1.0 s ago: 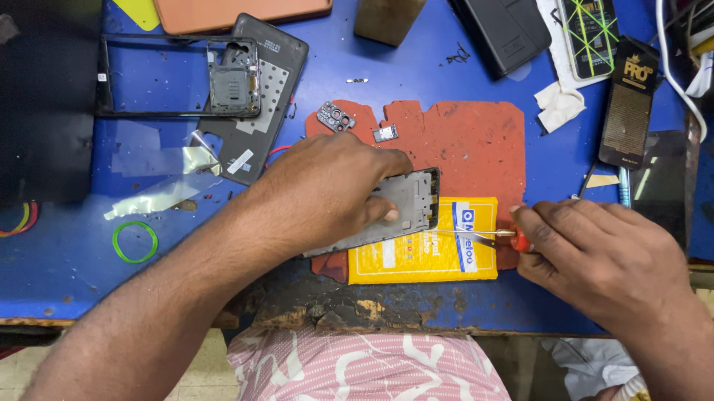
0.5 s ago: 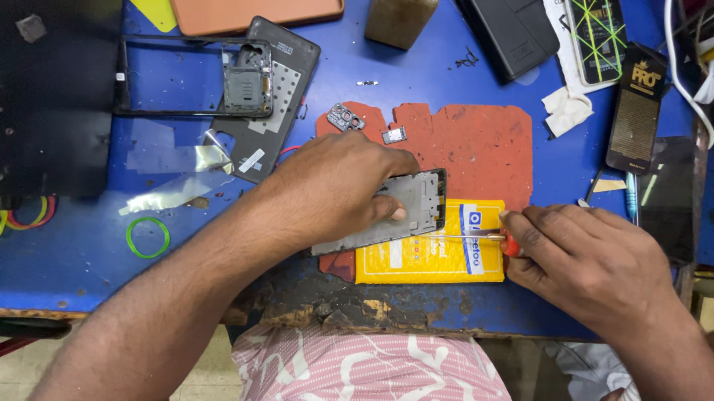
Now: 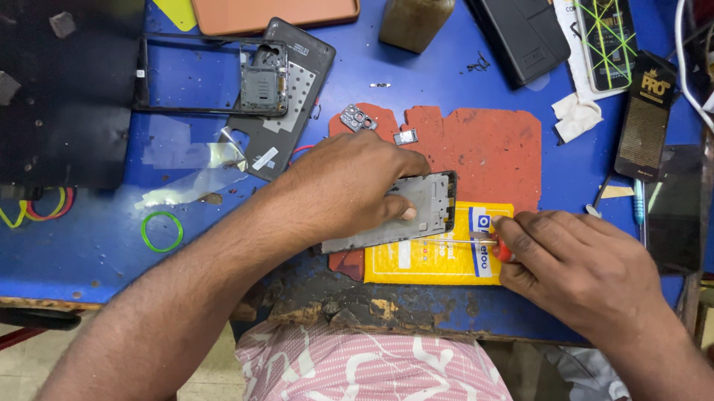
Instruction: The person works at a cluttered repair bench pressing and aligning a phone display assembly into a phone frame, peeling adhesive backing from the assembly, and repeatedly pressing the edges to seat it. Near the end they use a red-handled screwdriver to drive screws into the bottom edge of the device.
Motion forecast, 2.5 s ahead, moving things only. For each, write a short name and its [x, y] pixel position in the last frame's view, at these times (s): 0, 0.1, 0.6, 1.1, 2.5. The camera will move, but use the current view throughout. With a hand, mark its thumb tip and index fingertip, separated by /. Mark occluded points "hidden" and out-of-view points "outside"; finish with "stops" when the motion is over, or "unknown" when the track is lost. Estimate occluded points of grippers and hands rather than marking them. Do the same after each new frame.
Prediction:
red-handled screwdriver: [486, 243] [485, 243] [466, 246] [452, 249] [423, 259]
right hand: [502, 266]/[505, 225] [501, 267]/[503, 225] [486, 270]/[485, 226] [474, 271]/[471, 227] [446, 284]/[435, 241]

